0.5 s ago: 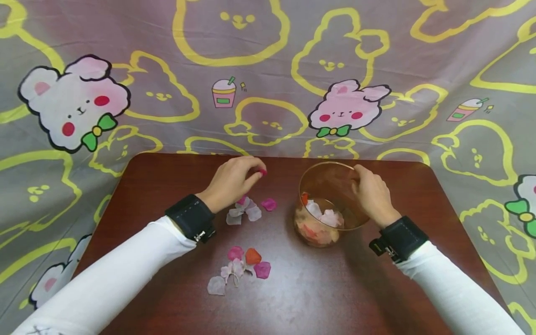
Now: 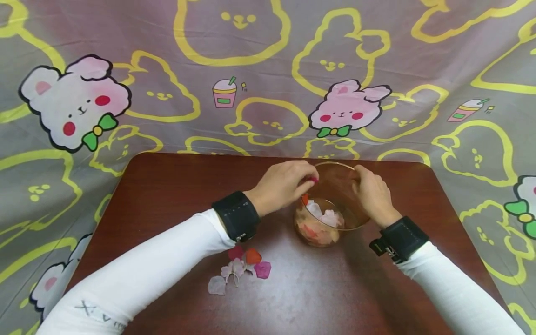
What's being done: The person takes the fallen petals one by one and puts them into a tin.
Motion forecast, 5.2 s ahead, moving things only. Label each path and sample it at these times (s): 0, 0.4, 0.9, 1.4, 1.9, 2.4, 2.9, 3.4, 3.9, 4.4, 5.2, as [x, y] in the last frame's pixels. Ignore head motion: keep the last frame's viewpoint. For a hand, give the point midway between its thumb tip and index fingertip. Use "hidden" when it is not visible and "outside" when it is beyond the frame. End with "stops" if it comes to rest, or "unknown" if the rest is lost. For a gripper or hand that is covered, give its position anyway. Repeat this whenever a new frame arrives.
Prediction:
magenta petal: [315, 181] [337, 197] hidden hidden hidden hidden hidden hidden hidden hidden hidden
magenta and pale pink petal: [242, 200] [242, 200] [242, 200] [242, 200] [242, 200] [240, 200] [239, 201] [237, 194] [248, 182] [279, 173] [329, 179]
left hand: [302, 182] [322, 201] [321, 206] [274, 161] [236, 188] [229, 198] [227, 198] [226, 186] [235, 174] [262, 171] [313, 176]

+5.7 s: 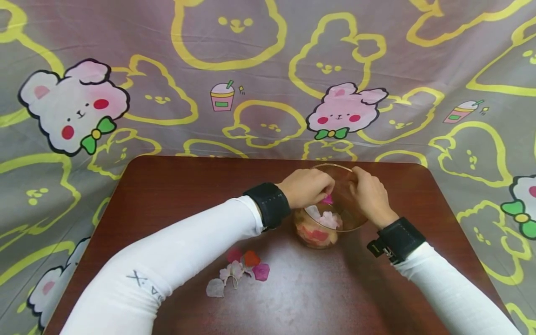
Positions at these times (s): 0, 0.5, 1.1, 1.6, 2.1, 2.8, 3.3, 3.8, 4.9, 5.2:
folded white petal: [233, 214] [233, 214] [233, 214] [233, 214] [232, 214] [240, 192] [273, 171] [309, 170] hidden hidden
left hand: [313, 194] [312, 182] [256, 171] [221, 202] [219, 212] [228, 192] [260, 171] [293, 170] [278, 176] [249, 185]

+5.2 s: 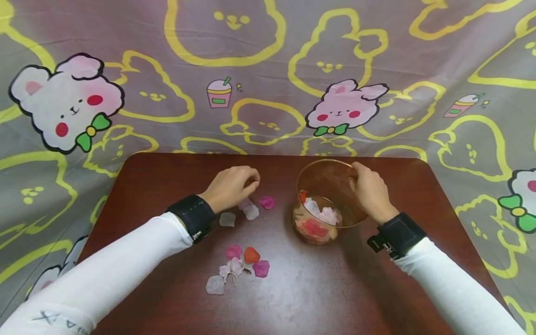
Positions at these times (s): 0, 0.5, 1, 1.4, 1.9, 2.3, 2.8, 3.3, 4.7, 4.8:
white petal: [227, 219] [228, 220] [227, 219] [227, 219] [239, 199] [257, 178] [289, 165] [323, 188] hidden hidden
left hand: [248, 183] [220, 211] [215, 217] [214, 216] [227, 199] [243, 179] [274, 167] [306, 186] [251, 185] [246, 189]

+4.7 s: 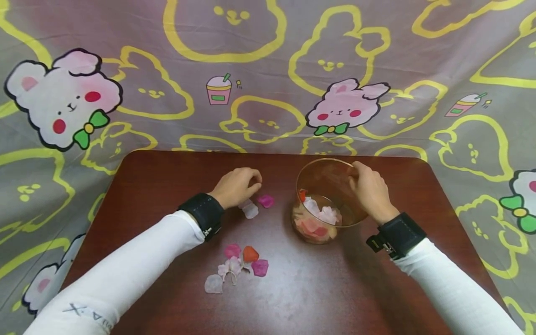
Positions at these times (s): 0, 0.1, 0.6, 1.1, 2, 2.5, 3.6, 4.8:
pale pink petal: [245, 205] [245, 205] [243, 205] [239, 206] [237, 180] [255, 157] [335, 195] hidden
white petal: [250, 211] [250, 211] [250, 211] [247, 210] [233, 192] [233, 191] [233, 191] hidden
left hand: [250, 183] [245, 187] [232, 199] [225, 202] [225, 177] [242, 155] [316, 189] [252, 168]

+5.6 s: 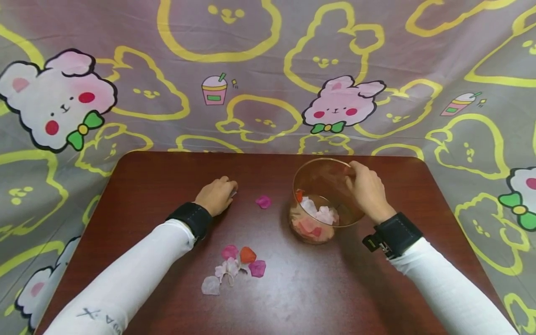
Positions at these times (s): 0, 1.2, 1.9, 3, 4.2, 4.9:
white petal: [232, 193] [229, 183] [271, 134] hidden hidden hidden
left hand: [224, 194] [217, 185] [261, 138] [310, 203] [251, 167] [255, 195]

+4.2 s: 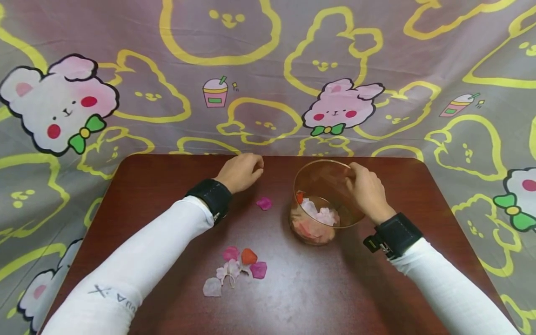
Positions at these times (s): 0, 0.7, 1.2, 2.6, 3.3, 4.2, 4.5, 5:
magenta petal: [264, 203] [266, 204] [266, 205] [324, 179] hidden [316, 202] stops
left hand: [252, 169] [256, 196] [253, 207] [307, 177] [308, 198] [259, 205] [233, 238] [207, 280]

